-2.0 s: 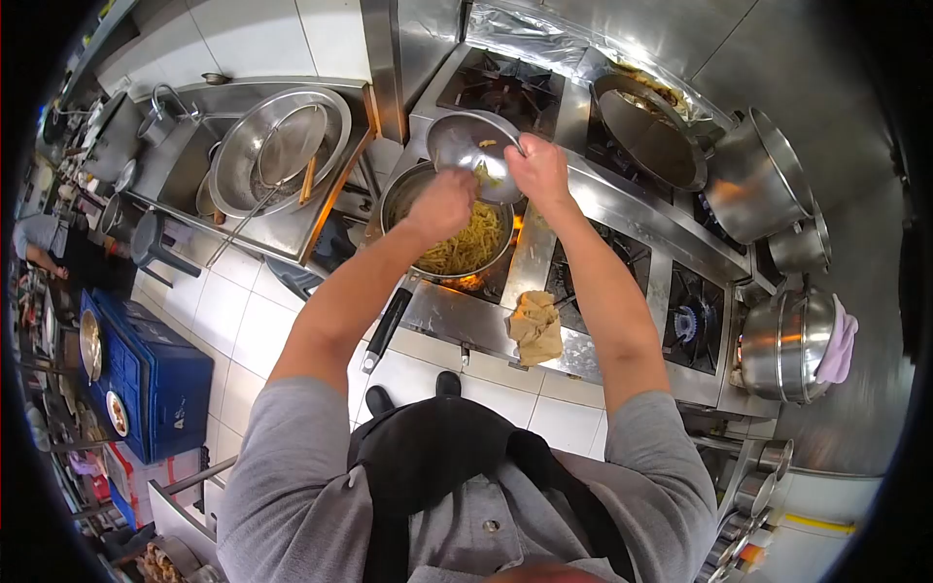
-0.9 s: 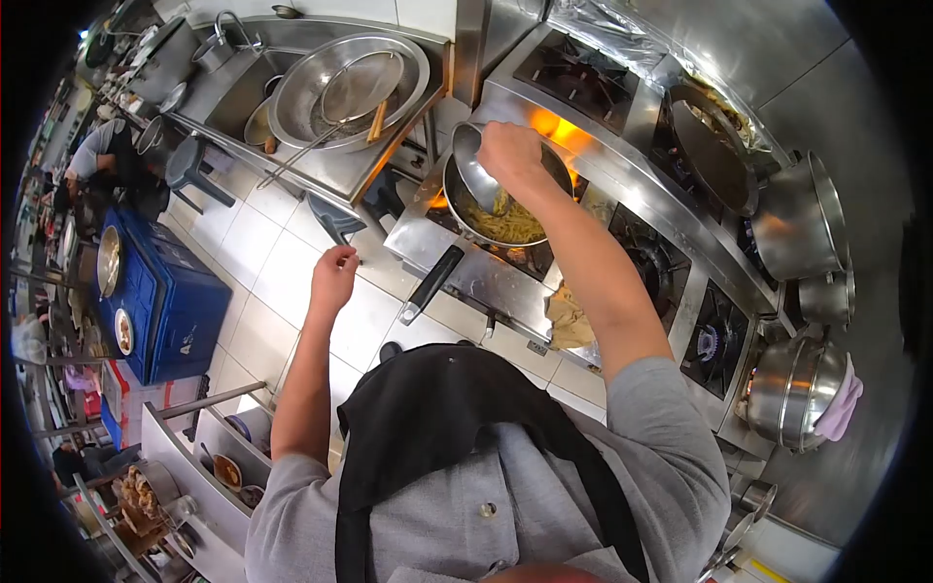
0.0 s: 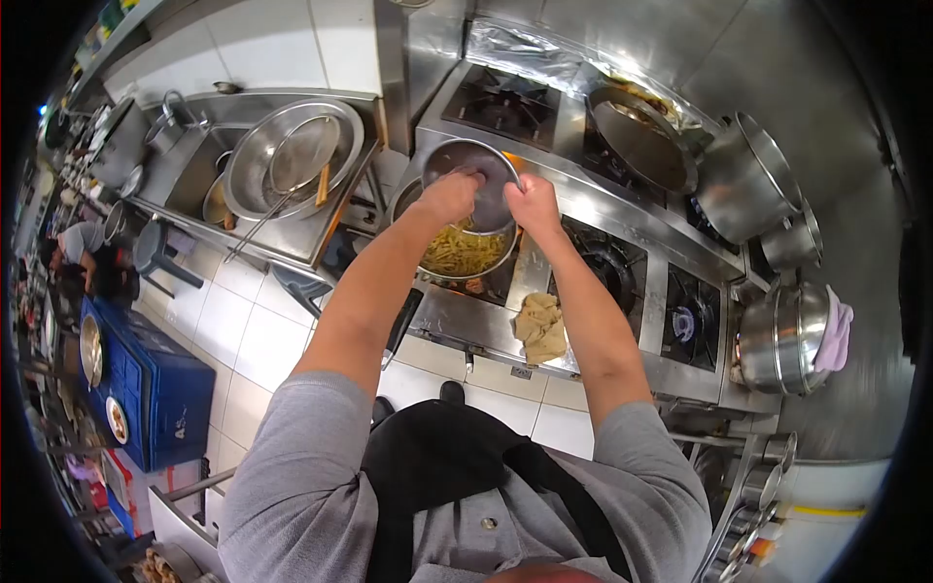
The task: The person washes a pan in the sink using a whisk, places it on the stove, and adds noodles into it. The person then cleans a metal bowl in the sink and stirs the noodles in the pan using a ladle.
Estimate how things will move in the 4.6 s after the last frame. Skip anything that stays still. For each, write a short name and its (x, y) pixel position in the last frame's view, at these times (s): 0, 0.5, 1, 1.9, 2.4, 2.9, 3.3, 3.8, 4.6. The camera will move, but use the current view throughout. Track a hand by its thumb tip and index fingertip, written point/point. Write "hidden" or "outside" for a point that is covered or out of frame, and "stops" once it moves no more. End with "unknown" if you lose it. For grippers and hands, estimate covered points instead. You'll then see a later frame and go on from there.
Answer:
small steel bowl: (472, 185) (478, 172) (512, 153) (611, 262) (560, 292) (212, 378) (198, 347) (164, 234) (182, 162)
left hand: (468, 193)/(479, 185) (463, 218)/(470, 211) (489, 227)/(509, 207) (376, 337)/(395, 352) (354, 399)/(353, 403) (218, 445)/(235, 436) (190, 420)/(200, 418) (151, 313)/(158, 315) (203, 117)/(207, 111)
right hand: (509, 186)/(519, 195) (510, 181)/(522, 186) (555, 164)/(558, 179) (611, 288)/(608, 286) (592, 317)/(591, 312) (240, 370)/(238, 370) (219, 346)/(219, 344) (178, 236)/(180, 237) (187, 168)/(184, 174)

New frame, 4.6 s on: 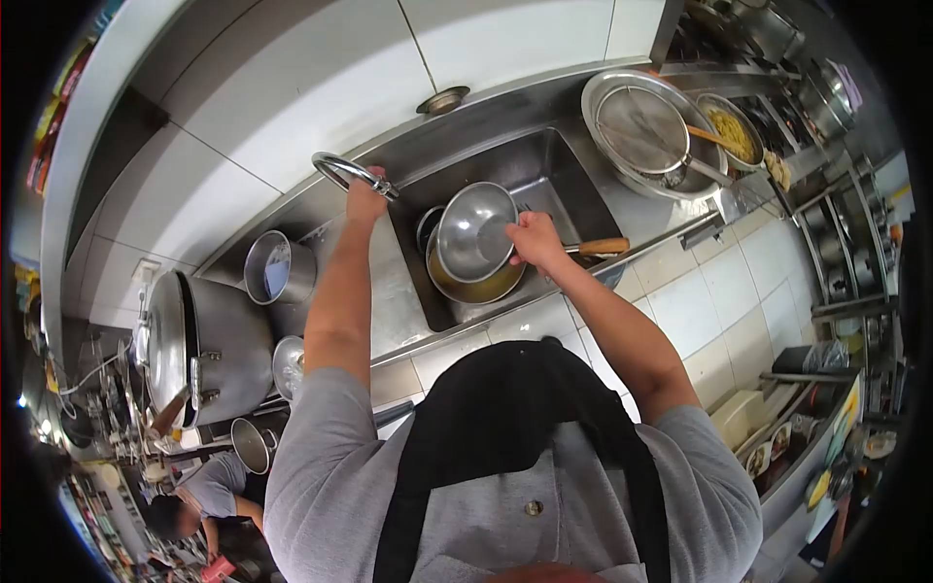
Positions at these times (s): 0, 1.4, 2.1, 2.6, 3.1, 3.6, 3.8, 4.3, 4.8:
small steel bowl: (477, 232) (439, 232) (439, 211) (432, 214) (432, 204) (534, 274) (586, 311) (724, 374) (791, 374)
left hand: (383, 180)/(380, 170) (418, 224)/(425, 199) (429, 244)/(434, 242) (456, 243)/(458, 237) (401, 210)/(408, 203) (367, 176)/(379, 164) (380, 183)/(390, 178) (654, 317)/(653, 323) (779, 337)/(770, 340)
right hand: (506, 228)/(515, 238) (462, 222)/(466, 206) (468, 220)/(472, 220) (447, 211)/(454, 206) (456, 211)/(466, 209) (551, 296)/(563, 300) (613, 325)/(619, 330) (735, 386)/(734, 395) (787, 398)/(784, 408)

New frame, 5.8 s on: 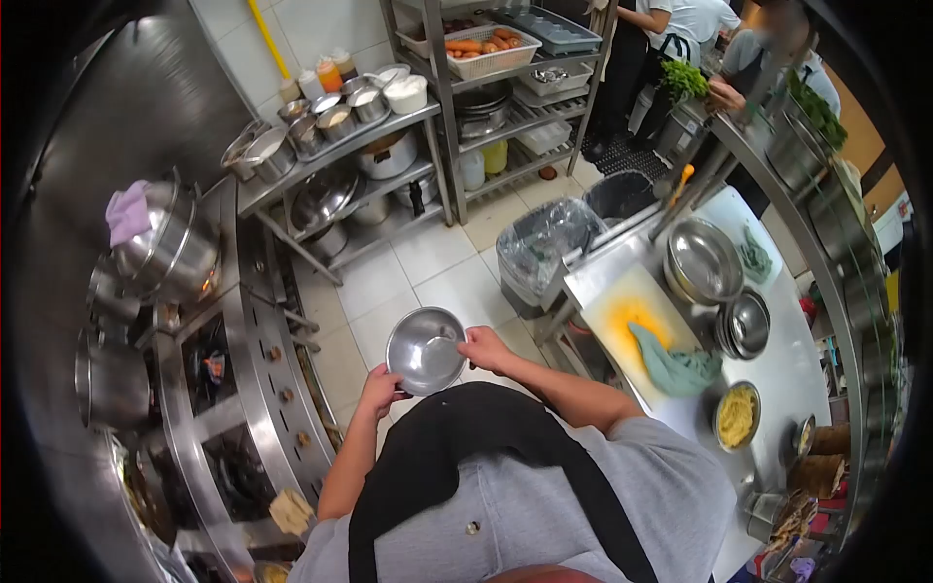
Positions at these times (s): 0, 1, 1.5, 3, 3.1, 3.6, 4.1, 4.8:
small steel bowl: (427, 350) (505, 169) (546, 169) hidden hidden hidden hidden hidden
large steel mixing bowl: (483, 105) (483, 105) (482, 131) (523, 153) (522, 149) (500, 188) (455, 282) (504, 511)
perforated steel colander: hidden hidden hidden hidden hidden (489, 171) (447, 348) (510, 517)
left hand: (404, 377)/(406, 369) (484, 99)/(482, 102) (449, 122)/(451, 125) (485, 141)/(487, 145) (482, 136)/(487, 140) (456, 144)/(474, 142) (446, 228)/(455, 232) (548, 457)/(558, 461)
right hand: (458, 347)/(471, 351) (519, 182)/(516, 181) (555, 180)/(554, 180) (512, 77)/(516, 84) (540, 88)/(544, 91) (523, 207)/(521, 208) (432, 372)/(433, 381) (442, 547)/(450, 550)

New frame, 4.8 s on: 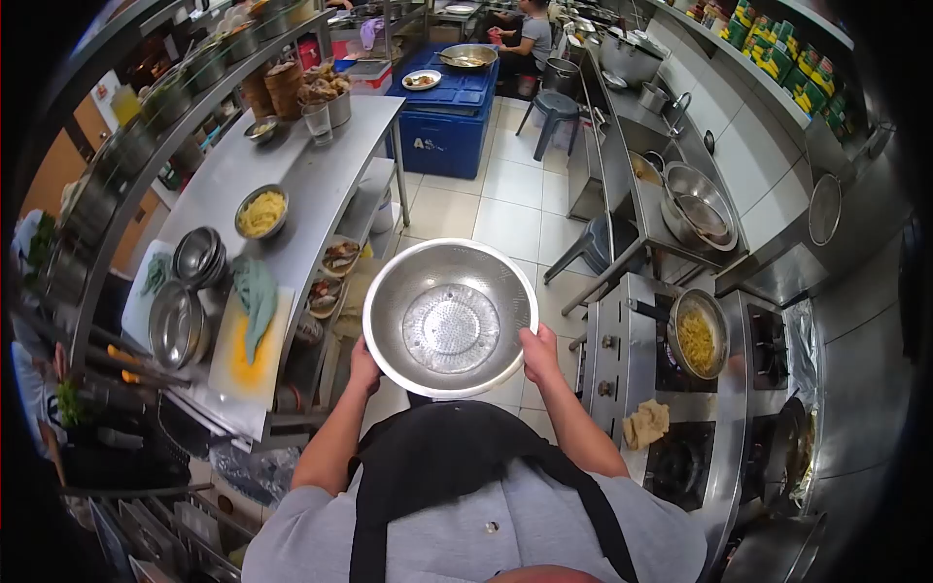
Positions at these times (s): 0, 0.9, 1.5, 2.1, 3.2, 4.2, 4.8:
perforated steel colander: (450, 318) (487, 178) (467, 95) (462, 77) (465, 70) stops
left hand: (383, 340)/(381, 329) (447, 162)/(447, 164) (446, 100)/(442, 100) (453, 80)/(453, 86) (462, 109)/(454, 114) (494, 148)/(494, 148) (533, 189)/(532, 191)
right hand: (521, 332)/(518, 324) (521, 194)/(524, 190) (506, 120)/(508, 127) (514, 144)/(516, 151) (541, 138)/(541, 143) (442, 221)/(439, 225) (452, 294)/(452, 297)

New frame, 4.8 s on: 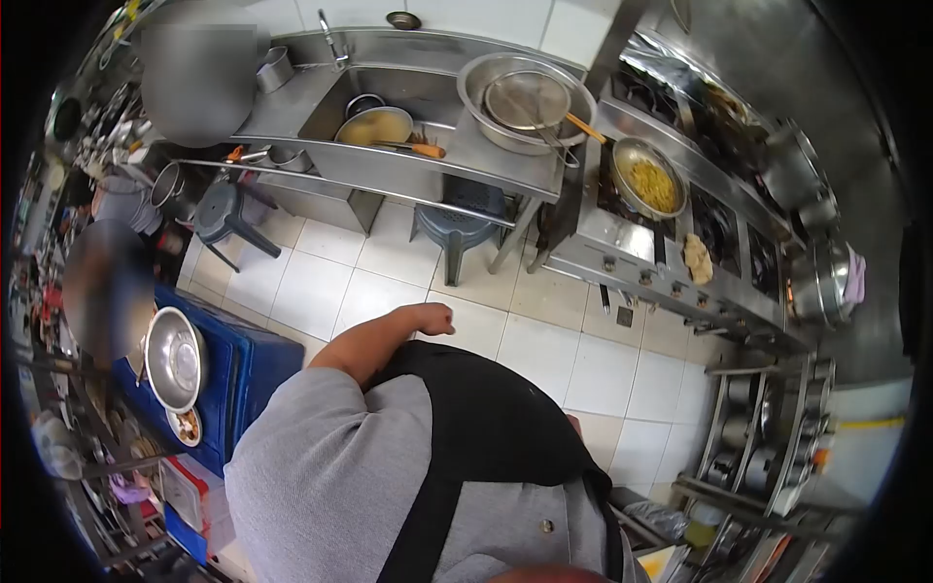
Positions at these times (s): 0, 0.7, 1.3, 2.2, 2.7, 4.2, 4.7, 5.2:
long steel ladle with wooden handle: (401, 144) (377, 134) (373, 127) (377, 121) (380, 112) (393, 151) (564, 200) (694, 262)
left hand: (454, 332)/(444, 328) (312, 139)/(316, 143) (347, 45)/(349, 41) (365, 88)/(364, 97) (358, 85)/(364, 98) (344, 48)/(352, 52) (372, 147)/(365, 161) (427, 261)/(417, 262)
right hand: (548, 424)/(551, 424) (403, 143)/(414, 145) (392, 162)/(399, 159) (413, 150)/(414, 141) (413, 146)/(419, 137) (407, 214)/(414, 216) (518, 299)/(525, 293) (668, 322)/(675, 318)

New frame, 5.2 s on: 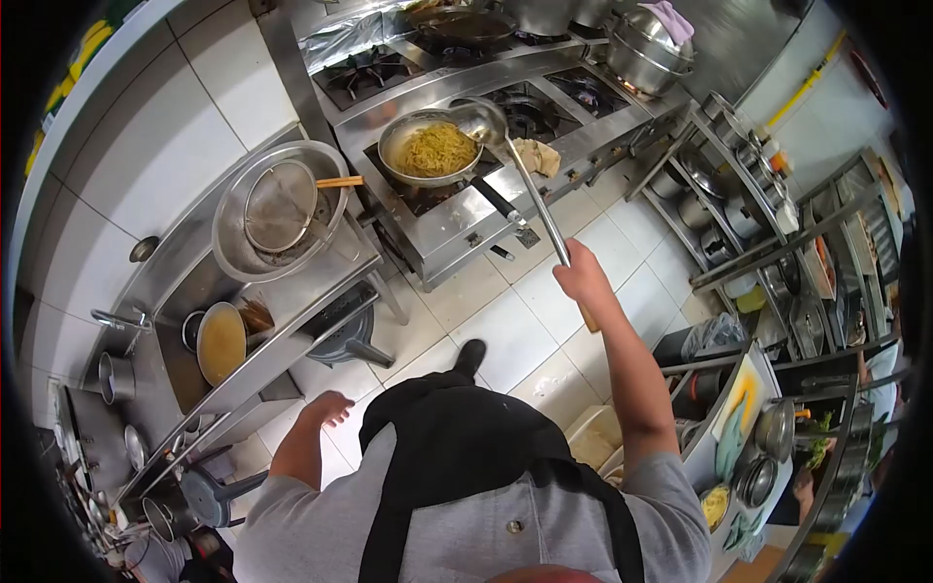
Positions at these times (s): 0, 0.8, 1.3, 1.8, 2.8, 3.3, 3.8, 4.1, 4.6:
long steel ladle with wooden handle: (535, 197) (497, 153) (501, 123) (498, 129) (502, 135) (502, 142) (499, 143) (497, 140) (498, 115)
frying pan with black handle: (430, 147) (434, 141) (438, 136) stops
left hand: (354, 402)/(349, 408) (507, 191)/(514, 196) (517, 179)/(517, 185) (508, 177)/(516, 187) (493, 360)/(498, 365) (478, 321)/(477, 330) (487, 349)/(484, 355) (483, 339)/(484, 347) (478, 340)/(481, 346)
right hand: (563, 266)/(566, 254) (566, 182)/(560, 177) (567, 142)/(556, 136) (562, 152)/(554, 147) (570, 164)/(561, 159) (565, 169)/(559, 163) (566, 173)/(562, 167) (560, 168)/(556, 162) (553, 144)/(546, 138)

